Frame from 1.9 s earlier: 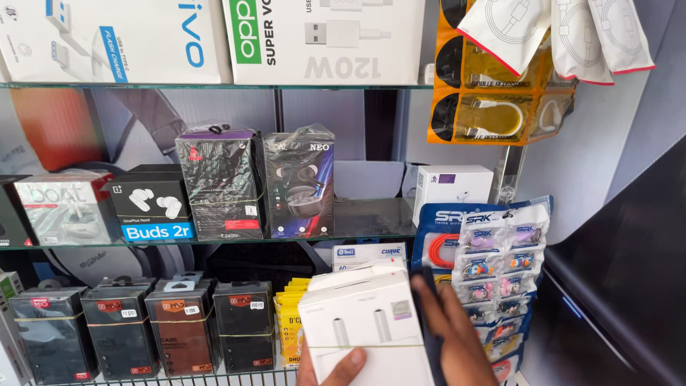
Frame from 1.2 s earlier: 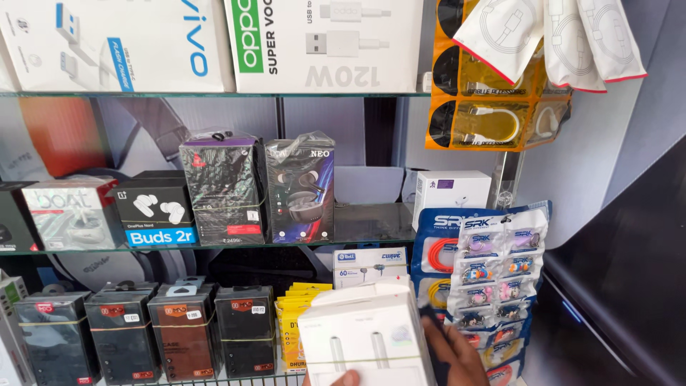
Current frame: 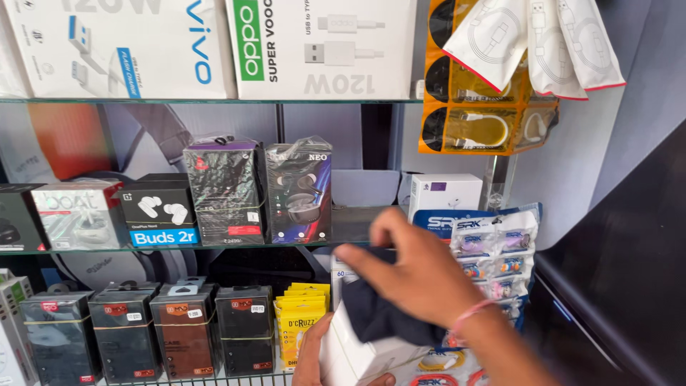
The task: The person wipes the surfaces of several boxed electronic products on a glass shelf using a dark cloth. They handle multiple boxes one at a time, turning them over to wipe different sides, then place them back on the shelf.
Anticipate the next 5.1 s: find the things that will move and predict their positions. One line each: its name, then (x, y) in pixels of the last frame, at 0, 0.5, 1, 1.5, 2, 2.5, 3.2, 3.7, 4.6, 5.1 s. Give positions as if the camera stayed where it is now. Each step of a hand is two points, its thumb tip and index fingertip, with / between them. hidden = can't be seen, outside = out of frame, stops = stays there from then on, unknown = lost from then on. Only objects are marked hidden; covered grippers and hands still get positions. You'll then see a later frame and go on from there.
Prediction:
rubber-banded bundle of white earbud boxes: (367, 352) (366, 335) (335, 342) (346, 336) (362, 330) (377, 326) (385, 311) (361, 297) (341, 333) (374, 313)
dark navy cloth: (384, 309) (445, 313) (399, 345) (430, 357) (415, 379) (458, 342) (426, 372) (425, 348) (428, 331) (417, 384)
left hand: (390, 373)/(336, 312) (370, 366)/(324, 301) (328, 352)/(309, 317) (343, 345)/(325, 317) (351, 321)/(336, 314) (368, 320)/(349, 301) (355, 308)/(366, 294) (315, 275)/(351, 255) (275, 326)/(307, 294) (305, 295)/(340, 298)
right hand: (346, 256)/(381, 247) (400, 253)/(421, 275) (362, 368)/(373, 319) (411, 306)/(406, 300) (441, 314)/(422, 318) (498, 281)/(474, 278) (381, 358)/(415, 301) (383, 361)/(416, 293) (410, 257)/(402, 289) (408, 328)/(401, 303)

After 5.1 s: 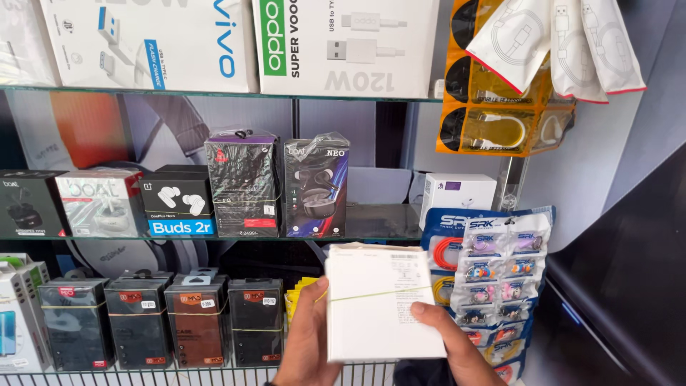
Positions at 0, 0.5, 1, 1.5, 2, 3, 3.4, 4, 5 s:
rubber-banded bundle of white earbud boxes: (383, 303) (382, 313) (387, 325) (395, 348) (419, 282) (394, 209) (393, 211) (388, 204) (388, 199)
dark navy cloth: (423, 373) (465, 324) (465, 342) (471, 375) (473, 354) (464, 280) (459, 286) (456, 275) (475, 276)
left hand: (317, 283)/(350, 289) (373, 286)/(369, 287) (340, 293)/(369, 294) (372, 301)/(429, 293) (326, 273)/(348, 275) (382, 246)/(348, 227) (378, 241)/(347, 225) (373, 230)/(347, 217) (369, 233)/(347, 217)
right hand: (417, 319)/(409, 295) (521, 230)/(482, 256) (464, 249)/(434, 274) (455, 343)/(407, 292) (446, 272)/(433, 245) (401, 204)/(425, 177) (398, 203)/(426, 175) (391, 196)/(418, 165) (411, 217)/(420, 162)

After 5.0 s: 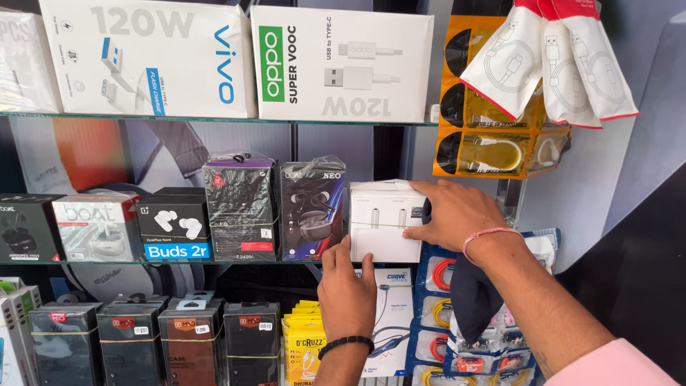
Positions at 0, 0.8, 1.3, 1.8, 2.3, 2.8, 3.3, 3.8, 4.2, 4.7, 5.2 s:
dark navy cloth: (475, 297) (470, 292) (462, 286) (463, 288) (458, 291) (440, 278) (390, 253) (405, 288) (414, 251) (372, 319) (417, 272)
plastic-wrapped black boAt NEO earbud box: (313, 211) (313, 211) (313, 211) (313, 211) (313, 211) (313, 211) (311, 216) (298, 244) (310, 267) (317, 292) (337, 301)
left hand: (368, 254)/(346, 238) (365, 259)/(348, 247) (363, 258)/(348, 247) (367, 261)/(348, 247) (367, 262)/(349, 247) (344, 274)/(326, 268) (299, 306)/(280, 299) (305, 287)/(230, 242) (318, 291)/(290, 248) (328, 315)/(331, 268) (338, 331)/(322, 280)
right hand: (409, 238)/(417, 184) (408, 234)/(414, 184) (398, 229)/(414, 188) (402, 232)/(414, 187) (402, 230)/(417, 188) (381, 202)/(408, 172) (323, 200)/(342, 169) (334, 219)/(338, 197) (421, 135)/(421, 161) (341, 184)/(355, 220) (434, 187)/(422, 213)

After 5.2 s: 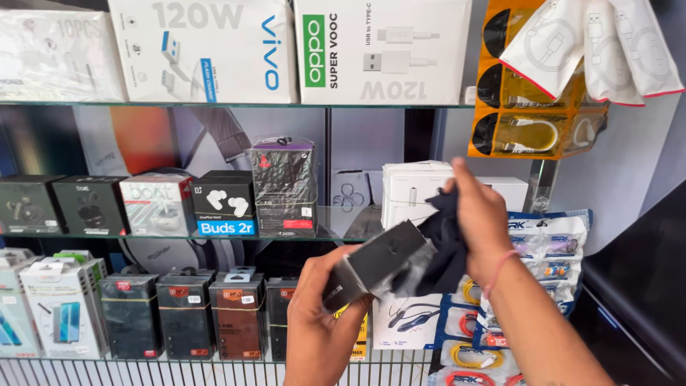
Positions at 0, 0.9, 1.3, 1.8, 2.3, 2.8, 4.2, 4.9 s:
dark navy cloth: (443, 249) (420, 264) (454, 311) (404, 267) (361, 277) (375, 330) (435, 299) (428, 301)
plastic-wrapped black boAt NEO earbud box: (375, 266) (355, 262) (402, 331) (364, 299) (329, 246) (317, 258) (382, 290) (385, 302)
left hand: (372, 297)/(358, 251) (364, 287)/(341, 252) (389, 318)/(384, 276) (335, 276)/(344, 257) (326, 236)/(331, 223) (274, 236)/(303, 228) (405, 325)/(340, 250) (387, 352)/(357, 256)
right hand: (460, 169)/(449, 194) (420, 169)/(411, 186) (426, 187)/(420, 206) (409, 272)/(393, 257) (379, 236)/(391, 209) (399, 298)/(396, 280) (400, 308)/(435, 269) (443, 328)/(437, 290)

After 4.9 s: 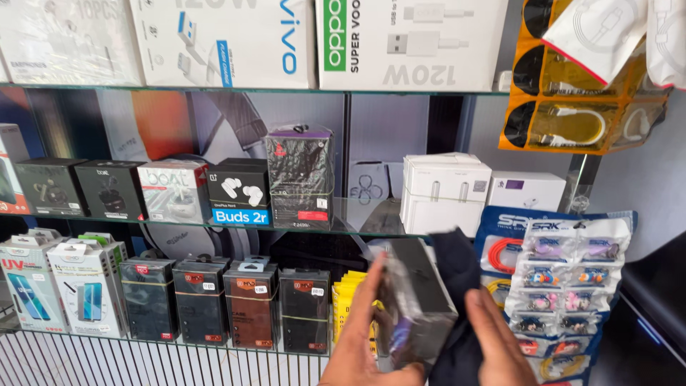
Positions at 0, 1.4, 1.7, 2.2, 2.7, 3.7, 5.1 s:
dark navy cloth: (459, 300) hidden (442, 274) (418, 264) (409, 265) (432, 230) (455, 245)
plastic-wrapped black boAt NEO earbud box: (413, 302) (380, 290) (393, 264) (378, 263) (379, 261) (400, 256) (412, 276)
left hand: (413, 357)/(382, 250) (343, 292)/(359, 271) (399, 283)/(358, 240) (379, 249)/(388, 230) (379, 247)/(390, 238) (406, 247)/(416, 243) (417, 286)/(414, 272)
right hand: (474, 330)/(469, 289) (396, 312)/(397, 295) (396, 285)/(410, 262) (438, 244)/(424, 232) (409, 260)/(414, 252) (434, 241)/(443, 227) (462, 241)/(455, 229)

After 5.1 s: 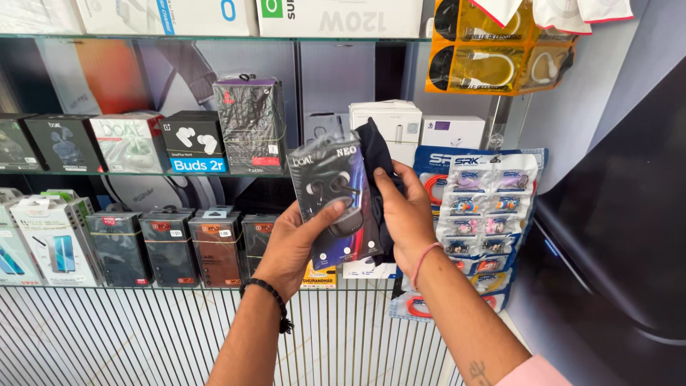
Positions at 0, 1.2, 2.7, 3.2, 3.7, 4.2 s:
dark navy cloth: (377, 177) (365, 260) (376, 285) (331, 314) (401, 233) (411, 254)
plastic-wrapped black boAt NEO earbud box: (334, 202) (323, 217) (292, 221) (294, 220) (347, 245) (333, 220)
left hand: (336, 207)/(339, 199) (311, 200)/(337, 206) (232, 213)/(293, 194) (285, 204)/(301, 187) (366, 289)/(322, 206) (361, 247)/(299, 187)
right hand: (381, 172)/(379, 165) (359, 214)/(347, 207) (390, 228)/(391, 224) (358, 274)/(351, 259) (376, 194)/(365, 192) (384, 180)/(366, 191)

